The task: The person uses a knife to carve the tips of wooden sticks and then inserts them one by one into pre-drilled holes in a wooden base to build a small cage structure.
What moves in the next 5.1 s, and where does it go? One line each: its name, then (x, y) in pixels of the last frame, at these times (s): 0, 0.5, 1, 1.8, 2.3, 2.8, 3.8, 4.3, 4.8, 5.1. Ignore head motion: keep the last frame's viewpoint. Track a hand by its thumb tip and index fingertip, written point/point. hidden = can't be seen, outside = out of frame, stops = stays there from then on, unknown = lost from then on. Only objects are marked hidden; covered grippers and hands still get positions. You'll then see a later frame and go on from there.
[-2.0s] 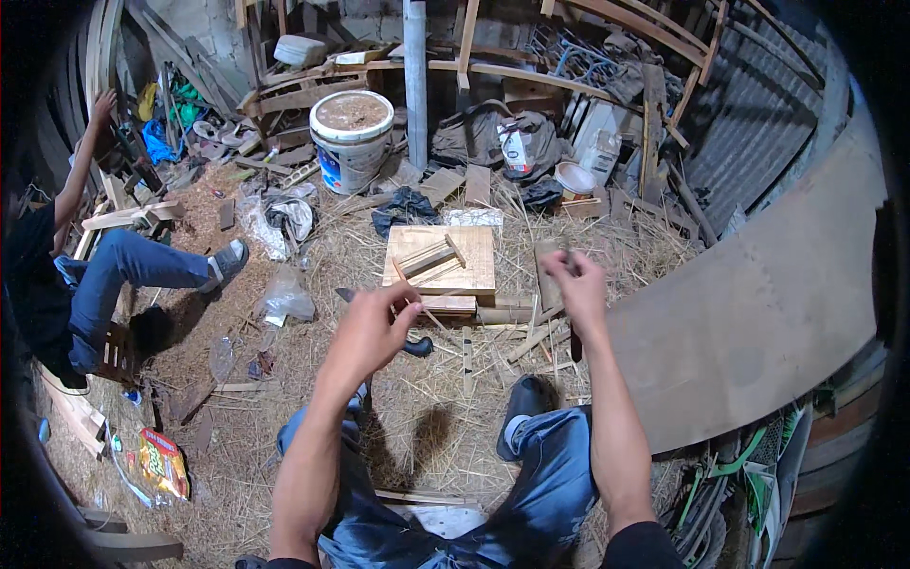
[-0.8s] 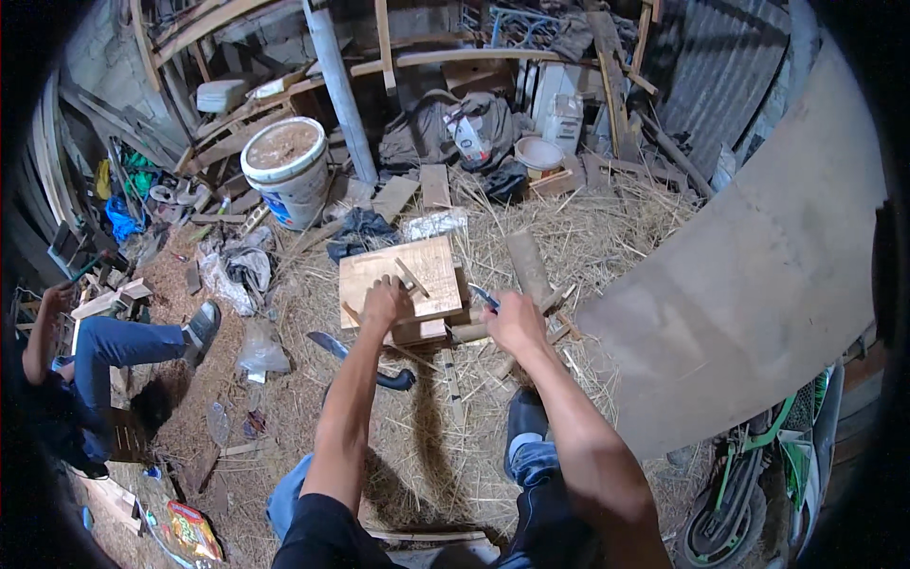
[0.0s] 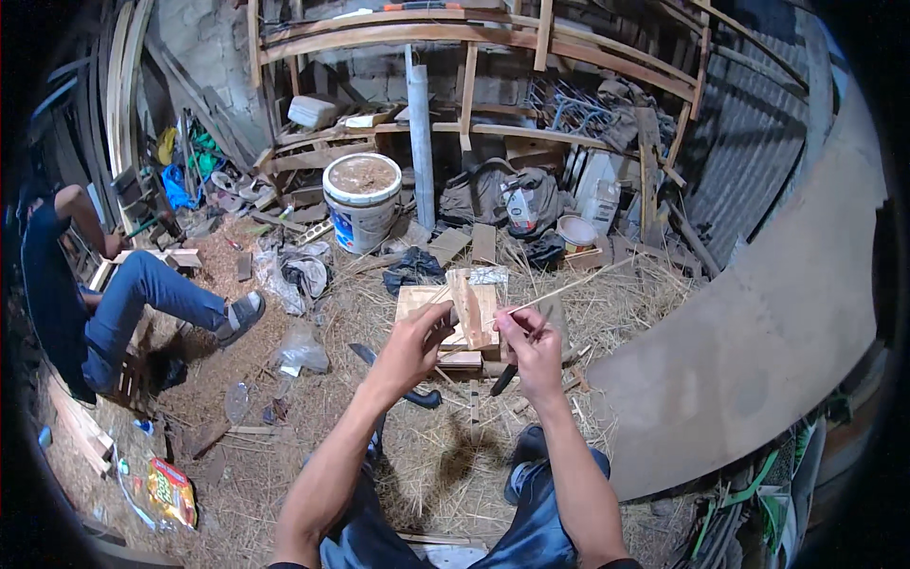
small wooden cage frame: (455, 309) (460, 327) (461, 334) (458, 332) (438, 320) (461, 326) (444, 319) stops
long thin wooden stick: (569, 286) (567, 305) (584, 303) (586, 301) (605, 329) (576, 263) (509, 324) (471, 346) (466, 309) (486, 313)
small dark-handled carving knife: (518, 358) (512, 373) (541, 363) (543, 364) (541, 364) (530, 335) (542, 333) (502, 331) (519, 300) (495, 352)
left hand: (445, 336)/(454, 304) (448, 357)/(458, 327) (455, 361)/(461, 338) (449, 361)/(458, 334) (437, 354)/(453, 320) (448, 350)/(462, 316) (445, 341)/(451, 331) (452, 341)/(449, 335) (459, 324)/(456, 319) (461, 330)/(460, 323)
right hand: (508, 316)/(502, 315) (505, 337)/(501, 335) (517, 343)/(512, 342) (513, 343)/(510, 344) (509, 338)/(510, 338) (510, 315)/(508, 319) (525, 339)/(532, 339) (490, 344)/(492, 338) (523, 303)/(516, 308) (492, 327)/(486, 323)

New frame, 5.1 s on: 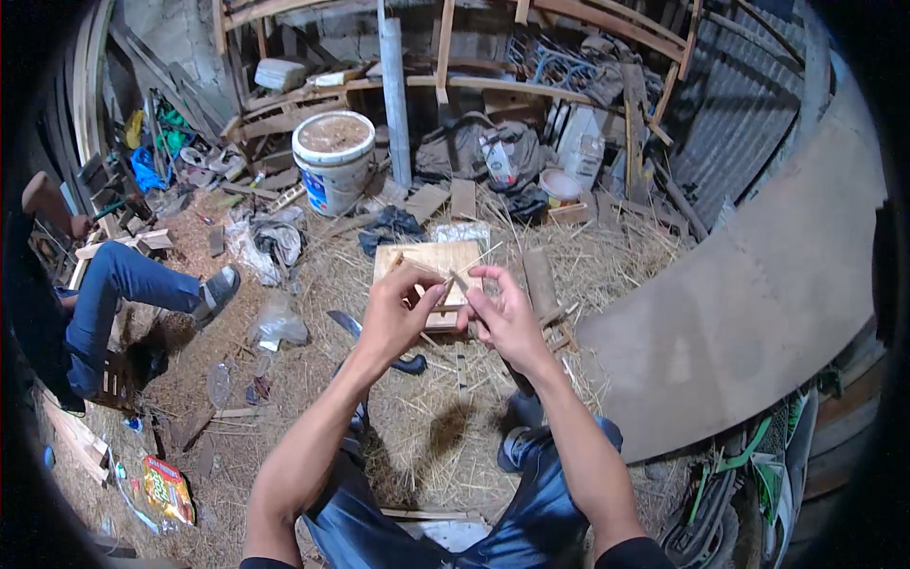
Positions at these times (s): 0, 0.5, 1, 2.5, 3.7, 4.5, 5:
long thin wooden stick: (466, 269) (487, 282) (492, 275) hidden hidden hidden (491, 283)
small dark-handled carving knife: (479, 313) (502, 315) (484, 299) (511, 336) (545, 335) (561, 333) (529, 330)
left hand: (440, 289)/(438, 281) (449, 309)/(446, 306) (457, 305)/(454, 301) (439, 301)/(433, 295) (442, 307)/(438, 304) (438, 303)/(432, 302) (451, 308)/(446, 305)
right hand: (475, 285)/(467, 280) (488, 278)/(484, 286) (479, 285)/(477, 291) (493, 279)/(484, 281) (543, 255)/(537, 256) (550, 258)/(543, 256) (516, 261)/(509, 270)

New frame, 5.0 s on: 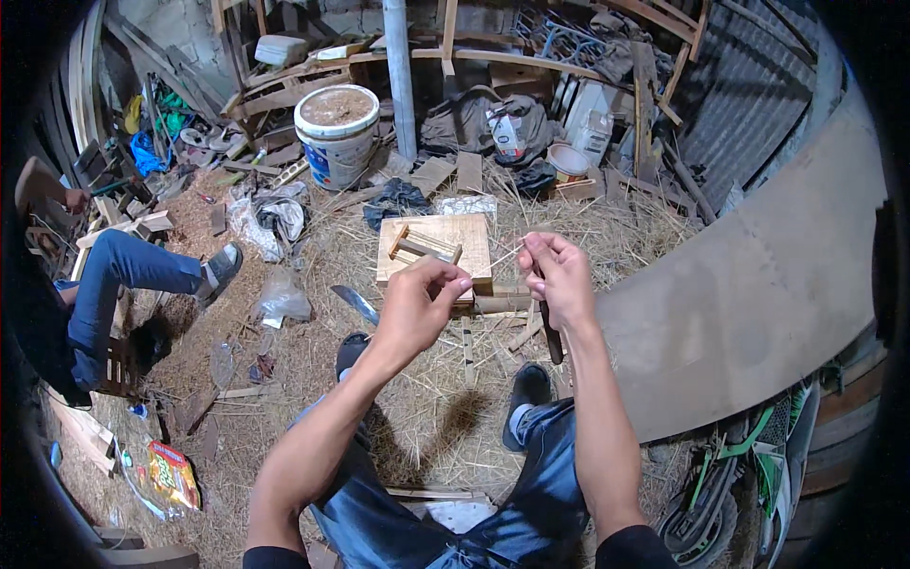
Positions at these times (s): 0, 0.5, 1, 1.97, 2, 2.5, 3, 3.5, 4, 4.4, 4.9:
long thin wooden stick: (506, 256) (517, 247) (528, 239) (510, 228) (509, 228) (527, 249) (520, 234) (449, 324) (520, 228) (490, 250) hidden
small dark-handled carving knife: (545, 306) (592, 295) (561, 297) (565, 297) (553, 304) (561, 309) (529, 309) (600, 301) (496, 321) (493, 315) (558, 306)
left hand: (465, 282)/(460, 278) (442, 278)/(437, 275) (450, 282)/(442, 275) (438, 280)/(433, 277) (442, 280)/(438, 277) (452, 294)/(448, 293) (454, 282)/(448, 276) (434, 292)/(428, 288) (453, 278)/(448, 271) (449, 282)/(451, 272) (461, 293)/(462, 286)
right hand: (532, 234)/(525, 244) (585, 222)/(576, 221) (556, 226)/(543, 232) (569, 221)/(555, 223) (550, 226)/(537, 226) (537, 236)/(527, 243) (501, 253)/(490, 258) (597, 226)/(588, 234) (463, 268)/(454, 270) (473, 257)/(466, 268) (531, 233)/(528, 249)

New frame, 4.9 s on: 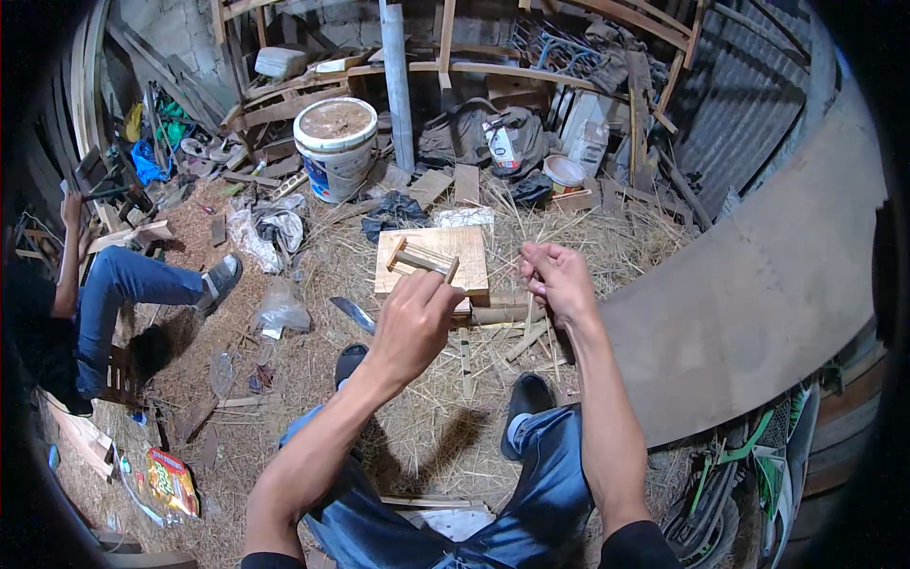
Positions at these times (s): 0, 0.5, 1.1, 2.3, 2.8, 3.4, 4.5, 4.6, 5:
long thin wooden stick: hidden hidden hidden (427, 323) (513, 244) (502, 242) (499, 272) stops
small dark-handled carving knife: (552, 316) (539, 316) (579, 339) (602, 304) (479, 287) (489, 296) (545, 303) (538, 310) (532, 318)
left hand: (456, 304)/(456, 298) (433, 301)/(432, 295) (431, 279)/(425, 274) (418, 296)/(415, 296) (455, 304)/(451, 301) (445, 297)/(441, 296) (443, 313)/(438, 315) (446, 309)/(441, 314) (446, 317)/(444, 322)
right hand: (524, 245)/(521, 261) (532, 243)/(523, 249) (527, 285)/(531, 287) (597, 236)/(585, 235) (478, 276)/(471, 285) (477, 278)/(470, 279) (521, 252)/(512, 259) (514, 260)/(507, 263) (499, 264)/(495, 270)

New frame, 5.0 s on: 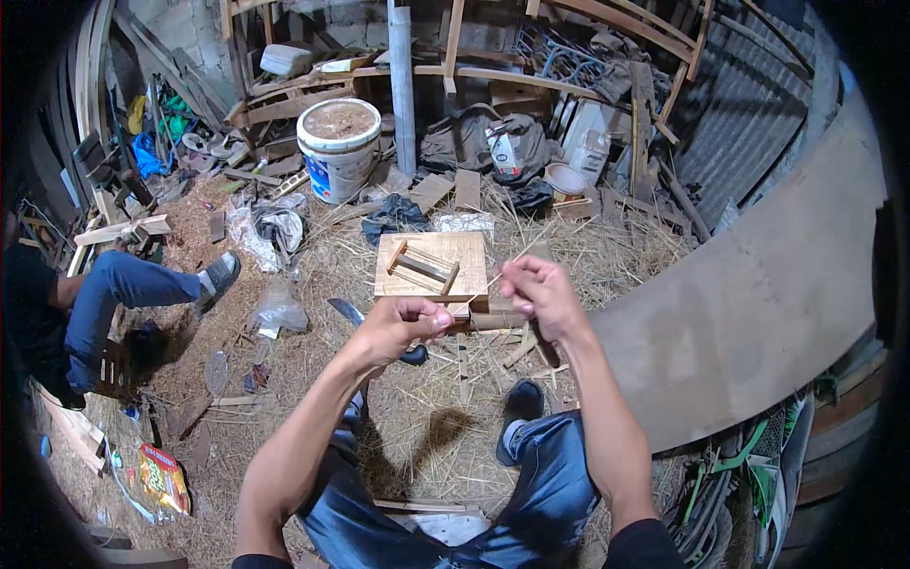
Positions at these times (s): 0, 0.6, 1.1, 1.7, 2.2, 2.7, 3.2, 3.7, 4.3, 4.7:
small wooden cage frame: (422, 267) (422, 267) (422, 267) (422, 267) (422, 267) (422, 267) (422, 267) (429, 262) (428, 281) (447, 294)
long thin wooden stick: (503, 273) (505, 259) (492, 290) (426, 324) (418, 294) (423, 278) (477, 257) (520, 241) (604, 182) (517, 237)
small dark-handled carving knife: (535, 324) (469, 296) (562, 310) (510, 268) (465, 282) (474, 300) (510, 283) (535, 272) (548, 245) (534, 268)
left hand: (450, 322)/(447, 327) (443, 308)/(437, 310) (443, 324)/(439, 326) (427, 285)/(423, 286) (432, 276)/(431, 274) (398, 257)/(392, 251) (447, 301)/(435, 289) (442, 278)/(431, 264) (428, 260)/(418, 244) (426, 300)/(430, 269)
right hand: (504, 270)/(499, 276) (471, 291)/(462, 286) (550, 248)/(539, 256) (493, 262)/(496, 269) (446, 295)/(453, 292) (456, 311)/(456, 309) (504, 288)/(500, 285) (517, 270)/(517, 274) (555, 189)/(540, 202) (497, 248)/(498, 250)

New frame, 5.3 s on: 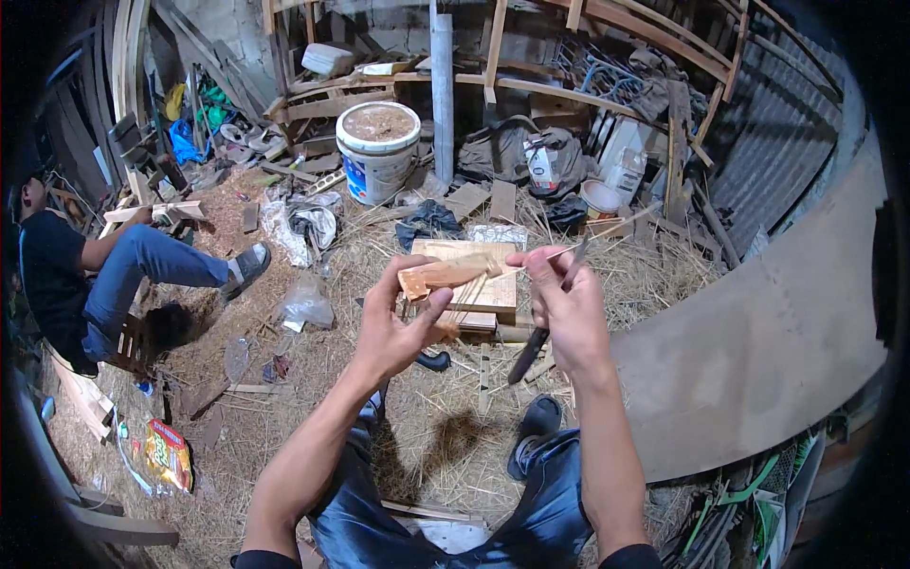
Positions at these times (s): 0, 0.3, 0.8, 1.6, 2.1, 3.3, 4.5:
small wooden cage frame: (446, 284) (458, 292) (489, 336) (471, 330) (467, 314) (450, 304) (448, 302)
long thin wooden stick: (586, 239) (526, 274) (570, 229) hidden hidden (590, 254) (590, 252)
small dark-handled carving knife: (552, 310) (535, 335) (554, 326) (542, 319) (574, 309) (550, 316) (549, 313)
left hand: (450, 293)/(432, 270) (470, 306)/(445, 273) (476, 335)/(479, 306) (485, 334)/(463, 285) (471, 325)/(461, 288) stops
right hand: (529, 259)/(518, 273) (515, 272)/(505, 280) (522, 284)/(508, 293) (495, 303)/(492, 299) (549, 253)/(536, 252) (500, 293)/(494, 288) (496, 294)/(493, 289)

